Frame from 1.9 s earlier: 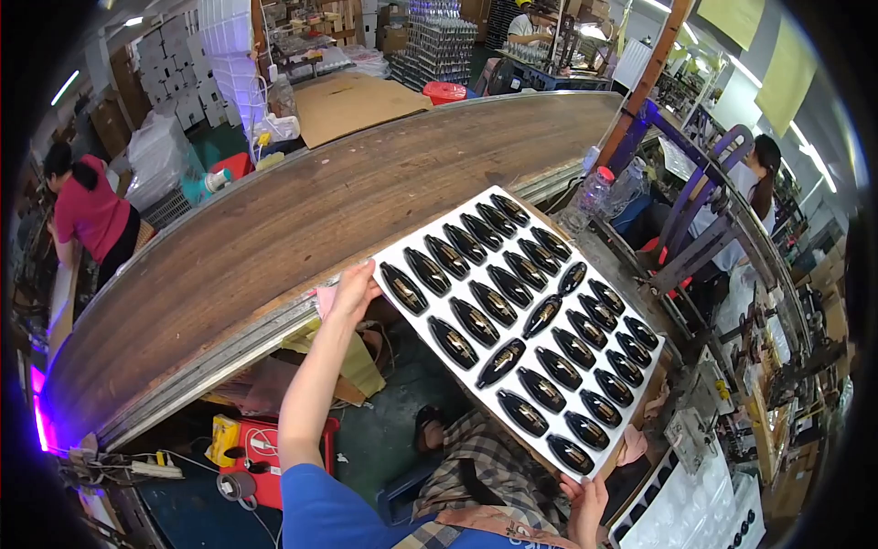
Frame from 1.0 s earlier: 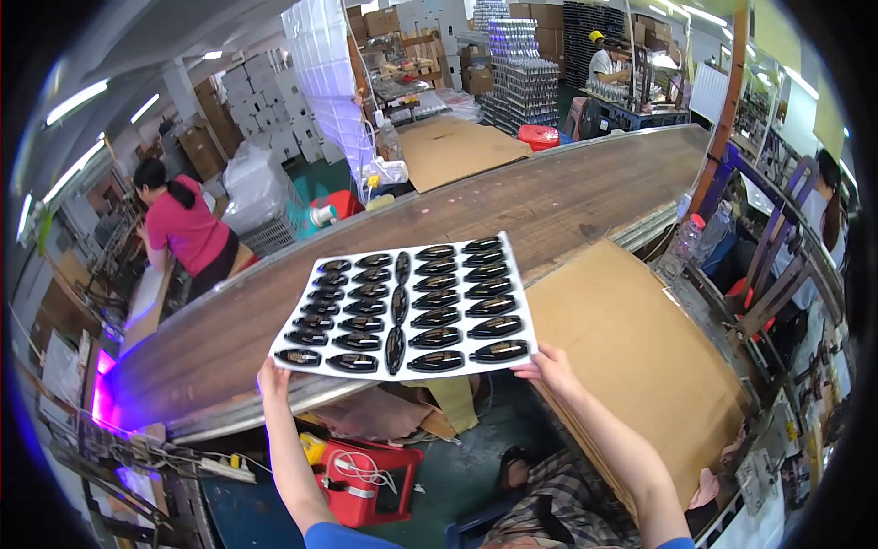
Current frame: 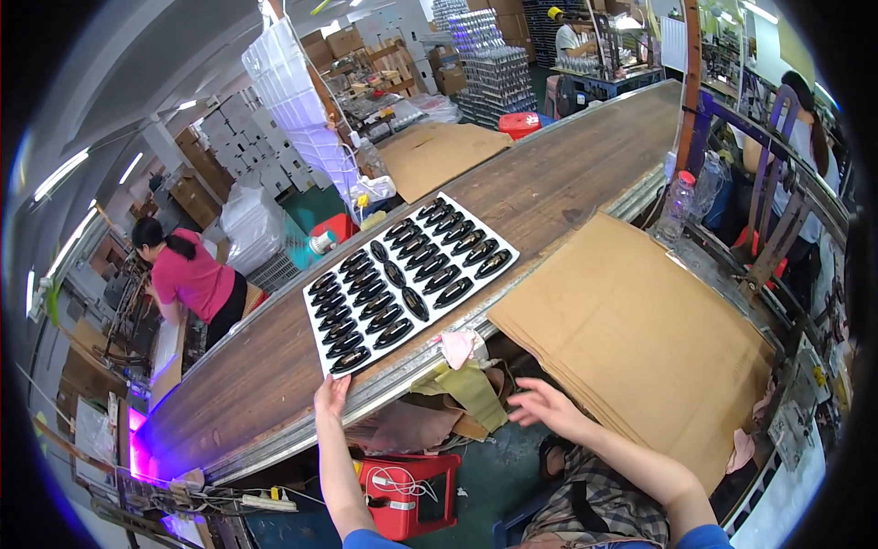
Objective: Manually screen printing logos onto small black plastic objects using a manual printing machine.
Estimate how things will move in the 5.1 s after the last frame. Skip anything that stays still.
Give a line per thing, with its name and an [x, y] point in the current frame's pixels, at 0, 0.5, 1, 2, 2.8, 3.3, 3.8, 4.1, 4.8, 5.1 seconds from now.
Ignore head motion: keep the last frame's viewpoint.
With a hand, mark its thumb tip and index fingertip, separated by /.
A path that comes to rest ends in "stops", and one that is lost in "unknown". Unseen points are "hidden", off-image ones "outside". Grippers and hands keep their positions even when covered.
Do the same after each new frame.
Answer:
white tray full of printed black bottles: [398, 281] [394, 282] [515, 377] stops
white molded plastic tray: [785, 497] [785, 497] [785, 497] hidden hidden [721, 423] [670, 377] [686, 365] stops
small black plastic bottle: hidden hidden hidden hidden hidden hidden [750, 526] outside [813, 415] [809, 414]
left hand: [327, 375]/[336, 370] [323, 380]/[333, 376] [574, 465]/[580, 468] [748, 523]/[750, 523] [727, 501]/[745, 482] [587, 406]/[584, 381] [565, 417]/[560, 399] [617, 417]/[610, 397] [609, 468]/[609, 467] [672, 474]/[677, 454]
right hand: [527, 401]/[519, 384] [603, 476]/[590, 470] [656, 513]/[641, 506] unknown

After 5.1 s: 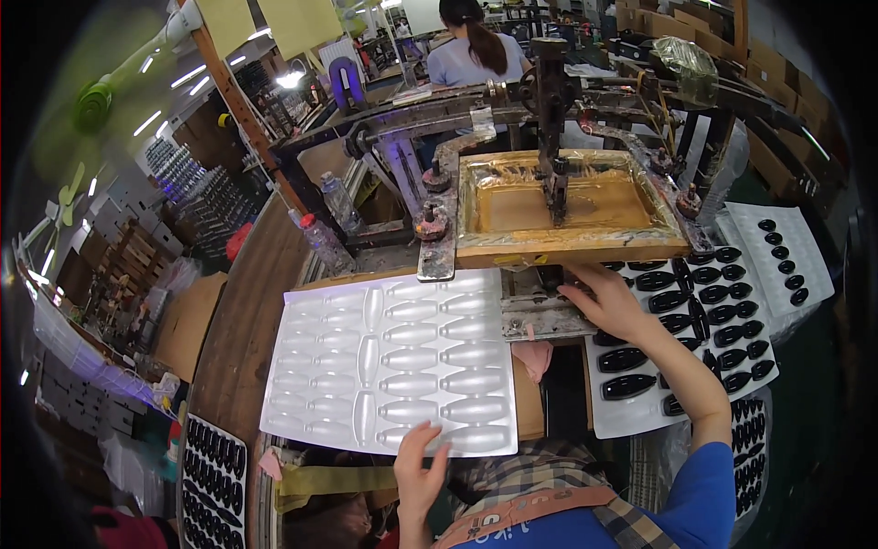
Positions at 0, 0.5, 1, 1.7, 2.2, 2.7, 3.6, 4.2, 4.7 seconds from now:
small black plastic bottle: [551, 276] [459, 267] stops
small black plastic bottle: [628, 387] [628, 387] [622, 387] [701, 314] [634, 302] [554, 288] hidden hidden [459, 288]
left hand: [442, 444]/[431, 427] [459, 453]/[482, 423] [476, 439]/[476, 406] [477, 283]/[473, 263] [457, 233]/[457, 217] [425, 262]/[426, 267] [439, 278]/[433, 279] [480, 208]/[479, 205] [427, 282]/[428, 279]
right hand: [569, 292]/[567, 262] [649, 317]/[644, 310] [624, 405]/[629, 383] [695, 346]/[704, 302] [619, 296]/[623, 257] [550, 306]/[552, 269] [635, 368]/[638, 339] [596, 287]/[599, 254] [612, 277]/[613, 268]

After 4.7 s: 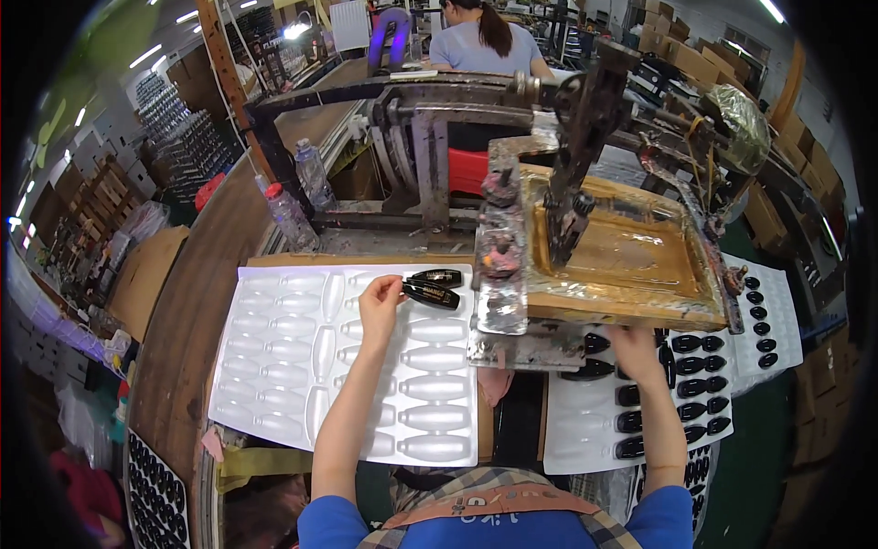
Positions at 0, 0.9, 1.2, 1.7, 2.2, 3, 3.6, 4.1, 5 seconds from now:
small black plastic bottle: [590, 369] [650, 330] hidden hidden hidden [437, 343] [447, 346] stops
small black plastic bottle: [594, 343] [594, 343] [595, 341] [596, 339] [637, 339] hidden hidden hidden [439, 386]
left hand: [398, 282]/[400, 278] [422, 260]/[421, 251] [408, 233]/[412, 228] [403, 312]/[404, 314] [432, 281]/[425, 266] [397, 335]/[400, 337] [435, 293]/[429, 279] [398, 256]/[402, 252] [404, 374]/[398, 378]
right hand: [600, 324]/[601, 311] [631, 353]/[645, 313] [537, 330]/[543, 295] [586, 345]/[594, 321] [629, 356]/[643, 311] [612, 318]/[613, 301] [619, 338]/[630, 300] [530, 331]/[539, 296] [634, 350]/[649, 326]

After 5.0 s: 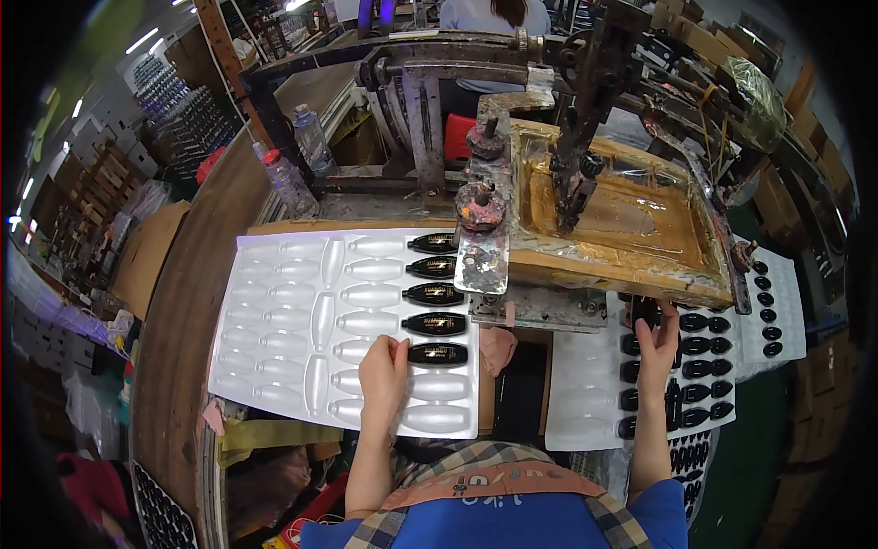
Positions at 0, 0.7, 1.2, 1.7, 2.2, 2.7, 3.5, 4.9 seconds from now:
small black plastic bottle: [648, 314] [659, 331] [641, 301] [536, 287] hidden hidden [412, 372] [427, 389]
left hand: [402, 342]/[396, 346] [513, 24]/[523, 57] [519, 11]/[523, 38] [354, 107]/[387, 67] [351, 319]/[358, 306] [469, 242]/[471, 225] [370, 362]/[372, 358] [448, 202]/[456, 193]
right hand: [641, 323]/[657, 299] [646, 355]/[670, 324] [611, 297]/[625, 254] [556, 290]/[559, 261] [596, 276]/[601, 256] [622, 305]/[635, 268] [572, 319]/[583, 298] [587, 297]/[595, 267]

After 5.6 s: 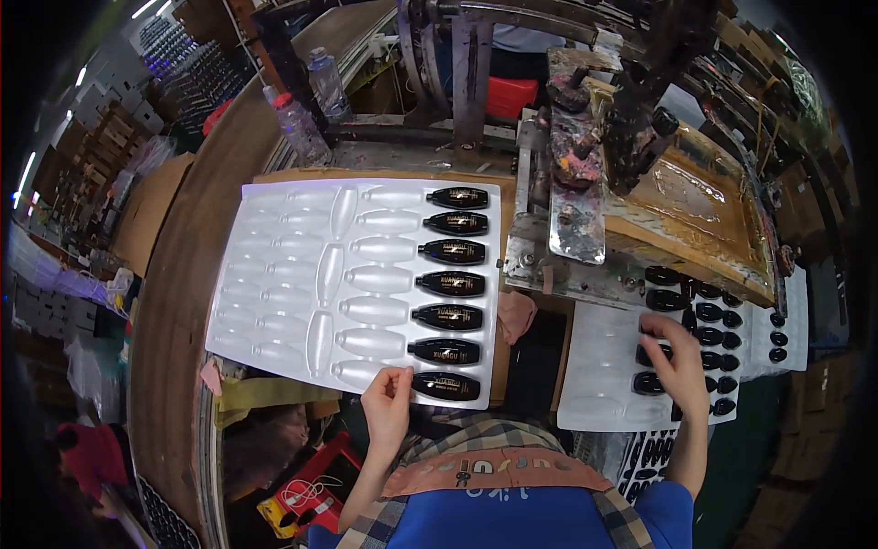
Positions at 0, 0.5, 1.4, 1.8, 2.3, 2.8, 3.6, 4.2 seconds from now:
small black plastic bottle: [650, 383] [665, 361] hidden hidden hidden [391, 199] [382, 241] [382, 241]
small black plastic bottle: [650, 354] [650, 354] [650, 354] [657, 357] [677, 295] [683, 302] [691, 312] [679, 318]
left hand: [409, 374]/[410, 378] [406, 297]/[404, 286] [359, 175]/[362, 182] [367, 190]/[364, 195] [471, 147]/[470, 135] [355, 177]/[362, 180] [350, 122]/[349, 118] outside
right hand: [648, 344]/[654, 324] [669, 382]/[683, 357] [648, 284]/[649, 265] [659, 370]/[672, 348] [648, 289]/[662, 253] [630, 256]/[637, 238] [687, 321]/[700, 300] [675, 330]/[688, 299]

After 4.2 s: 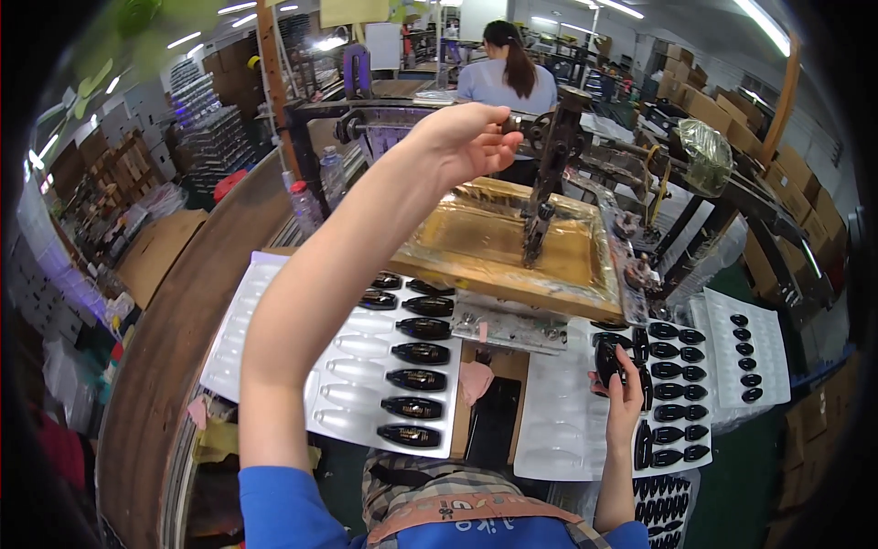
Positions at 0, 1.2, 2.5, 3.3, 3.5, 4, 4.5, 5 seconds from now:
small black plastic bottle: [609, 362] hidden [363, 308] [362, 303] [362, 300] [362, 293] stops
small black plastic bottle: hidden [610, 384] hidden hidden hidden [359, 330] [352, 324] [352, 324]
small black plastic bottle: [608, 360] [608, 360] [608, 360] [609, 338] hidden hidden hidden hidden
small black plastic bottle: hidden hidden [597, 338] [599, 338] [599, 338] [601, 338] [623, 352] [517, 321]
left hand: [507, 108]/[507, 123] [405, 387]/[416, 380] [338, 296]/[339, 298] [447, 266]/[449, 257] [432, 242]/[437, 235] [334, 318]/[337, 323] [372, 302]/[367, 301] [471, 256]/[473, 246]
right hand: [613, 377]/[623, 350] [598, 387]/[617, 364] [586, 336]/[592, 320] [599, 349]/[613, 316] [544, 329]/[553, 299] [602, 331]/[607, 316] [617, 361]/[626, 339] [536, 320]/[544, 295]

